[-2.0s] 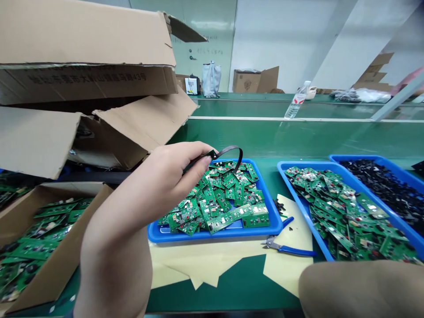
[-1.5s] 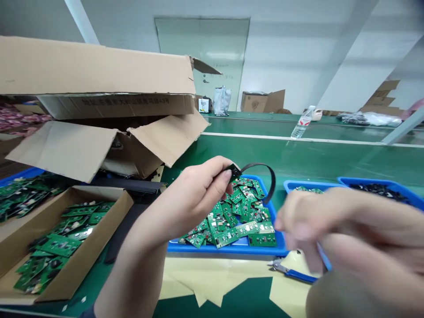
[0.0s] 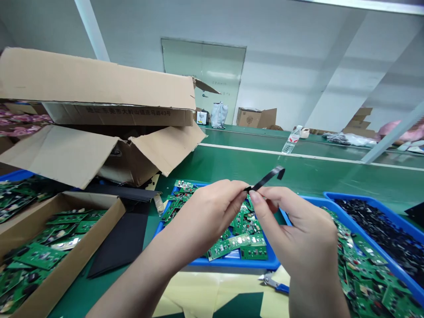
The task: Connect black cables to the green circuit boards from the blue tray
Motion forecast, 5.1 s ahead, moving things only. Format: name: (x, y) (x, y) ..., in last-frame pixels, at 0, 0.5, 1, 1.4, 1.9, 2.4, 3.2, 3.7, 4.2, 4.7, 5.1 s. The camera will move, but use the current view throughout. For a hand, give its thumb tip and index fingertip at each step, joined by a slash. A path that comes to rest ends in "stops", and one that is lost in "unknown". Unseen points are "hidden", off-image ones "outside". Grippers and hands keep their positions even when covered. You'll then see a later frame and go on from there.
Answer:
black flat cable strip: (270, 175) (277, 207) (271, 266) (280, 270) (275, 262) (264, 260) (280, 279) (271, 275) (278, 254) (265, 238) (247, 208)
green circuit board: (244, 190) (229, 180) (234, 188) (237, 198) (244, 205) (249, 219) (255, 215) (251, 207) (255, 214) (244, 223) (244, 197)
left hand: (245, 195)/(248, 205) (233, 189)/(248, 163) (236, 193)/(252, 173) (245, 215)/(260, 181) (249, 224)/(270, 193) (250, 229)/(278, 198) (263, 216)/(265, 194) (258, 217)/(260, 188) (263, 224)/(268, 197) (250, 224)/(272, 213) (241, 214)/(262, 190)
right hand: (257, 198)/(251, 206) (259, 202)/(249, 186) (257, 214)/(252, 237) (257, 231)/(259, 253) (253, 212)/(253, 228) (266, 210)/(264, 226) (268, 220)/(268, 244) (255, 220)/(251, 243) (263, 207)/(263, 228) (274, 208)/(268, 217) (265, 211)/(267, 178)

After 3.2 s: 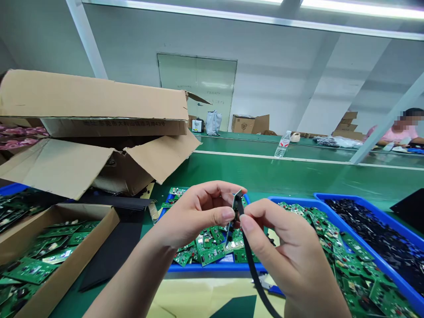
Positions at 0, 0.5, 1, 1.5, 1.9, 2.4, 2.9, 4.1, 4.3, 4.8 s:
black flat cable strip: (252, 269) (245, 266) (255, 249) (244, 236) (228, 210) (236, 200) (239, 180) (252, 174) (247, 172) (244, 196)
green circuit board: (234, 215) (230, 208) (233, 214) (223, 222) (223, 199) (214, 211) (226, 217) (235, 196) (232, 191) (214, 181)
left hand: (238, 215)/(244, 196) (233, 216)/(239, 191) (237, 221)/(245, 199) (227, 222)/(248, 212) (221, 214)/(238, 193) (215, 223)/(235, 199) (222, 226)/(245, 205) (232, 206)/(246, 207) (229, 200)/(242, 191) (221, 193)/(227, 169)
right hand: (244, 219)/(246, 240) (233, 219)/(231, 241) (242, 208)/(244, 227) (252, 208)/(247, 217) (244, 212)/(243, 182) (240, 216)/(233, 214) (243, 206)/(242, 217) (248, 192)/(244, 203) (245, 193)/(240, 201) (259, 205)/(250, 198)

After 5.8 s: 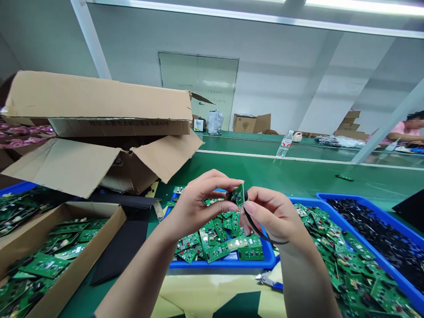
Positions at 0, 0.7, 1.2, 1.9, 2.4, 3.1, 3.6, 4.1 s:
black flat cable strip: (260, 233) (254, 228) (248, 218) (254, 162) (245, 160) (292, 191) (276, 177) (239, 176)
green circuit board: (237, 196) (238, 196) (240, 191) (226, 196) (234, 202) hidden hidden hidden
green circuit board: hidden hidden hidden hidden hidden hidden (209, 211) (197, 191)
left hand: (238, 210)/(244, 187) (243, 212)/(235, 199) (241, 201)/(249, 195) (224, 188)/(229, 203) (238, 197)/(243, 204) (206, 221)/(209, 210) (214, 214)/(212, 207) (195, 194)/(203, 196)
right hand: (242, 205)/(247, 218) (241, 198)/(245, 211) (243, 192)/(251, 206) (248, 186)/(259, 165) (239, 188)/(252, 161) (298, 204)/(295, 191) (274, 189)/(281, 177) (242, 196)/(244, 174)

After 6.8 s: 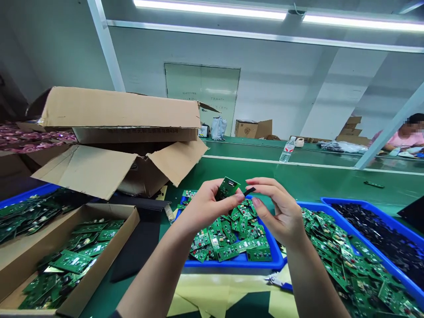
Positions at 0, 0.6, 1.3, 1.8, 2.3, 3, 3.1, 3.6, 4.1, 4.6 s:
black flat cable strip: (250, 191) (247, 188) (247, 187) (245, 186) (250, 185) (256, 186) (260, 186) (252, 195) (248, 196) (248, 195)
green circuit board: (227, 189) (229, 188) (229, 187) (228, 187) (229, 186) (238, 191) (240, 193) (238, 199) (241, 203) (241, 203)
left hand: (250, 199)/(238, 203) (248, 197)/(240, 201) (246, 195)/(239, 199) (246, 195)/(238, 199) (248, 192)/(242, 194) (256, 197)/(254, 197) (254, 195)/(257, 196) (245, 192)/(249, 205) (249, 196)/(247, 211) (249, 194)/(247, 212)
right hand: (255, 199)/(247, 194) (255, 192)/(245, 187) (252, 190)/(245, 185) (250, 191)/(245, 182) (250, 193)/(247, 192) (257, 186)/(258, 188) (267, 182)/(267, 184) (257, 200)/(255, 207) (252, 201)/(250, 206) (253, 199)/(251, 206)

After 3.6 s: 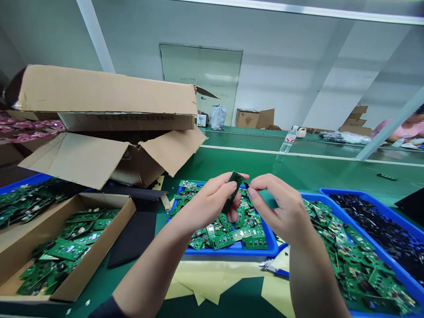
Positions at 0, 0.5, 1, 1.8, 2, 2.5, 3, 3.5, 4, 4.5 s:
black flat cable strip: (248, 186) (244, 187) (244, 186) (244, 185) (245, 184) (252, 187) (253, 168) (253, 174) (248, 171) (259, 198)
green circuit board: (233, 190) (236, 195) (236, 195) (238, 188) (238, 189) (241, 186) (237, 181) (244, 184) (239, 181) (240, 182)
left hand: (240, 183)/(244, 197) (244, 187)/(242, 203) (245, 185)/(242, 204) (243, 180)/(239, 201) (242, 180)/(239, 202) (243, 185)/(236, 207) (240, 182)/(235, 205) (247, 188)/(234, 209) (241, 185)/(248, 196) (237, 189)/(250, 171)
right hand: (253, 191)/(250, 198) (248, 192)/(245, 198) (249, 190)/(247, 198) (248, 191)/(247, 197) (249, 187)/(248, 194) (254, 181)/(248, 184) (263, 184)/(258, 189) (253, 184)/(251, 192) (247, 184)/(242, 189) (250, 186)/(247, 198)

